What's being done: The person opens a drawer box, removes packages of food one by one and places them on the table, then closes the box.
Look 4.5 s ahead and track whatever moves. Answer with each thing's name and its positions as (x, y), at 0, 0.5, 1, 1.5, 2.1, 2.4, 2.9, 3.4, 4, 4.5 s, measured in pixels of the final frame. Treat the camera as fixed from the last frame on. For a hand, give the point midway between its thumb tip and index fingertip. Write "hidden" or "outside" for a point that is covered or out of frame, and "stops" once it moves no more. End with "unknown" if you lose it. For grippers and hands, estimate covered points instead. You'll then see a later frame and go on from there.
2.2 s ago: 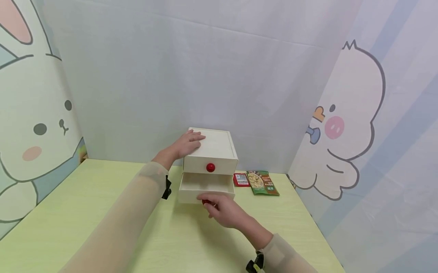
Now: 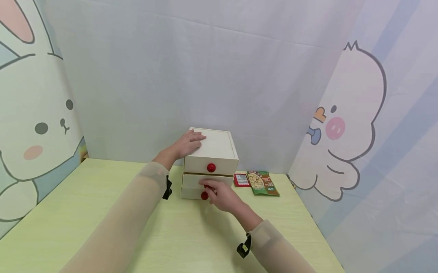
right hand: (201, 190) (201, 188) (202, 188) (203, 201) (201, 202) (201, 202) (200, 202) (200, 203) (200, 208) (200, 214)

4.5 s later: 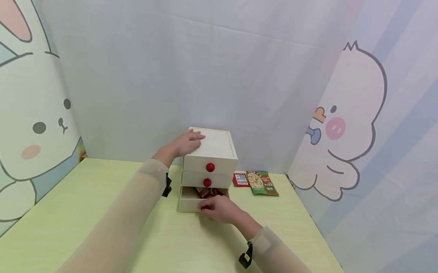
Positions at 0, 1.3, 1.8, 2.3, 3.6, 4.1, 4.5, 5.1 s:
white drawer with red knob: (204, 201) (204, 204) (204, 205) (204, 206) (204, 212) (204, 213) stops
right hand: (200, 215) (200, 221) (199, 224) (199, 225) (198, 236) (197, 240) (197, 243) (197, 247)

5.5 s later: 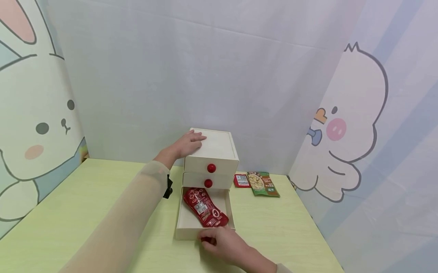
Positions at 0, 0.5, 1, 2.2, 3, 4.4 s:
right hand: (198, 249) (198, 252) (198, 255) (210, 216) (206, 209) (202, 222)

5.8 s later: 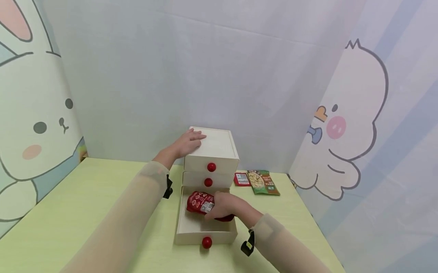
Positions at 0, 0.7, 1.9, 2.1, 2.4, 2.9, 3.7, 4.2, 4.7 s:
red sauce pouch: (209, 206) (223, 208) (253, 205) stops
right hand: (208, 215) (221, 212) (253, 204) (249, 202) (246, 199) (245, 195) stops

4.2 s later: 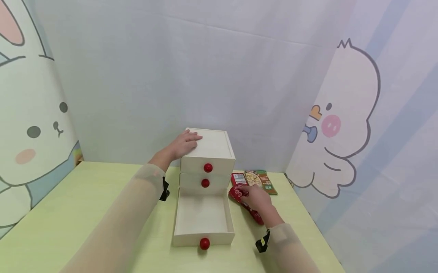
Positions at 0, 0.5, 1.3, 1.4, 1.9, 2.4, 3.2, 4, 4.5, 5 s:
white drawer with red knob: (203, 219) (203, 219) (203, 219) (203, 219) (203, 220) (203, 220) (202, 216) (202, 211) stops
right hand: (241, 196) (242, 195) (216, 221) (212, 229) (202, 253) (199, 254) (198, 244) (199, 233) (199, 229) (199, 228)

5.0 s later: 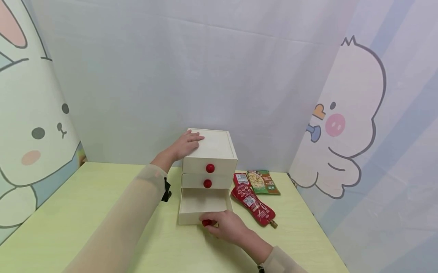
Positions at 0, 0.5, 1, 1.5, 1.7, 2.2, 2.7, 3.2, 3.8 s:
white drawer with red knob: (205, 208) (205, 208) (204, 207) (205, 205) (204, 205) (205, 202) (204, 200) (204, 197) hidden
right hand: (202, 229) (201, 229) (200, 226) (200, 223) (199, 222) (200, 216) (199, 212) (199, 207) unknown

